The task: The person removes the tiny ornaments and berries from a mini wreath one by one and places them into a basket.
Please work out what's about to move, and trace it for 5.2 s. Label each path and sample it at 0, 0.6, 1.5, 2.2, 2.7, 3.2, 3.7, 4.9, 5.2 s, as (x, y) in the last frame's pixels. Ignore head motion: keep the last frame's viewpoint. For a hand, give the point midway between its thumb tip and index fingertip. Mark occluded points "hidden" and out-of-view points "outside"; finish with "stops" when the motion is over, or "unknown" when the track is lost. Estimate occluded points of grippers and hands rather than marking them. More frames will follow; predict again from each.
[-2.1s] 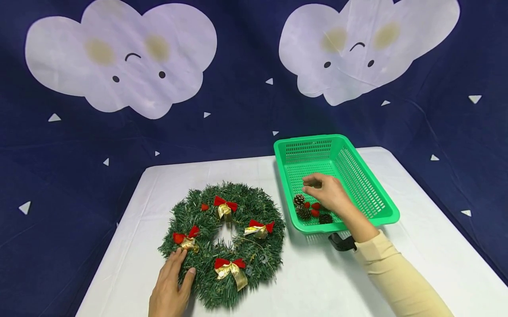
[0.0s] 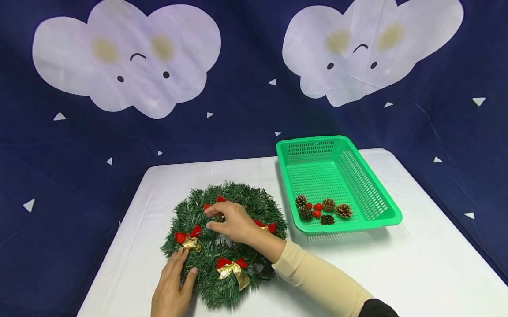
small red berry ornament: (181, 238) (181, 238) (181, 238) (180, 238) (181, 239) (179, 234) (189, 228) (234, 203) (254, 198)
right hand: (206, 220) (187, 226) (177, 235) (176, 243) (178, 244) (177, 237) (186, 231) (232, 206) (251, 200)

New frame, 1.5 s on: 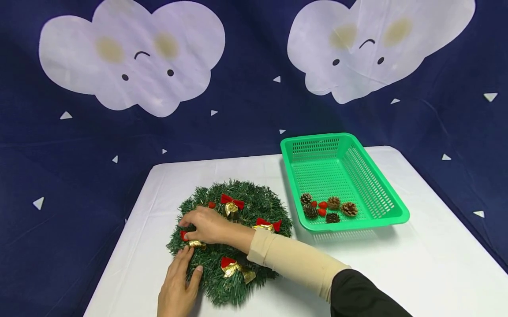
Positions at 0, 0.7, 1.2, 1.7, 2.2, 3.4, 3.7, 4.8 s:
small red berry ornament: (185, 236) (185, 236) (186, 237) (185, 232) (194, 226) (239, 201) (259, 197) (304, 187)
right hand: (182, 233) (181, 241) (183, 241) (183, 235) (191, 229) (237, 204) (256, 199) (302, 188)

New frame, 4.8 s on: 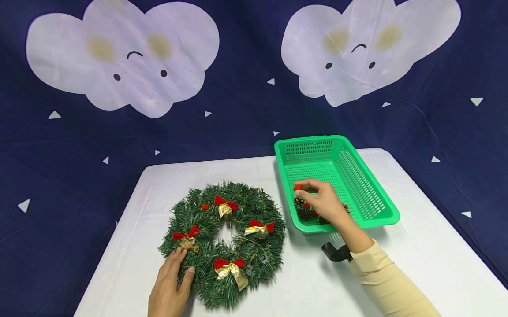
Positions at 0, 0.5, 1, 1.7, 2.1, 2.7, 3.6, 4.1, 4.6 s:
small red berry ornament: (298, 188) (306, 188) (312, 192) (316, 197) (311, 209) stops
right hand: (295, 189) (304, 189) (311, 194) (316, 199) (315, 195) (295, 192) (249, 197) (231, 196) (213, 195)

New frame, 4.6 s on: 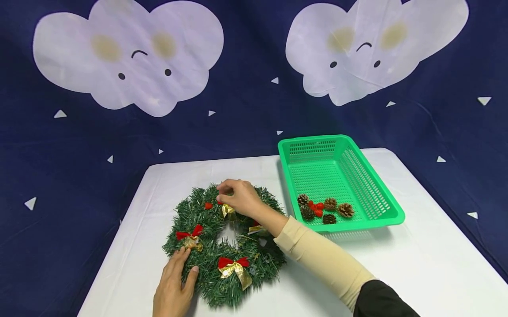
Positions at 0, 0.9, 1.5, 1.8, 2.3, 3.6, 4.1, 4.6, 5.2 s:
small red berry ornament: (208, 206) (208, 206) (209, 204) (208, 204) (209, 205) (209, 202) hidden hidden (216, 213)
right hand: (217, 194) (206, 198) (205, 204) (206, 205) (206, 205) (206, 203) (207, 202) (210, 211) (213, 215)

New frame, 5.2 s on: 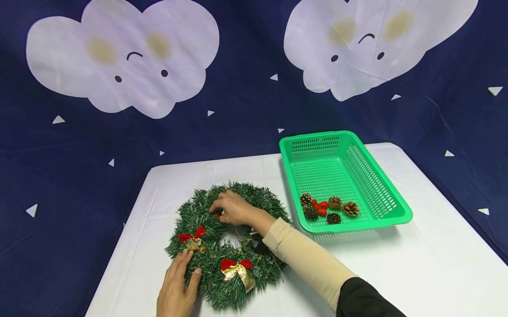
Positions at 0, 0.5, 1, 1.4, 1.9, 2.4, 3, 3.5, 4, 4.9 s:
small red berry ornament: (217, 215) (217, 213) (216, 212) (212, 209) (211, 202) (225, 192) (248, 185) (269, 183) (289, 183) (314, 186)
right hand: (215, 216) (215, 218) (213, 215) (211, 212) (208, 205) (223, 194) (245, 186) (267, 183) (287, 183) (312, 188)

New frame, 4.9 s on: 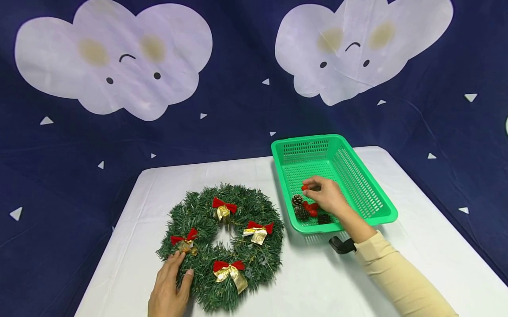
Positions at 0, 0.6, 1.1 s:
small red berry ornament: (305, 188) (312, 192) (314, 196)
right hand: (304, 189) (312, 193) (314, 197)

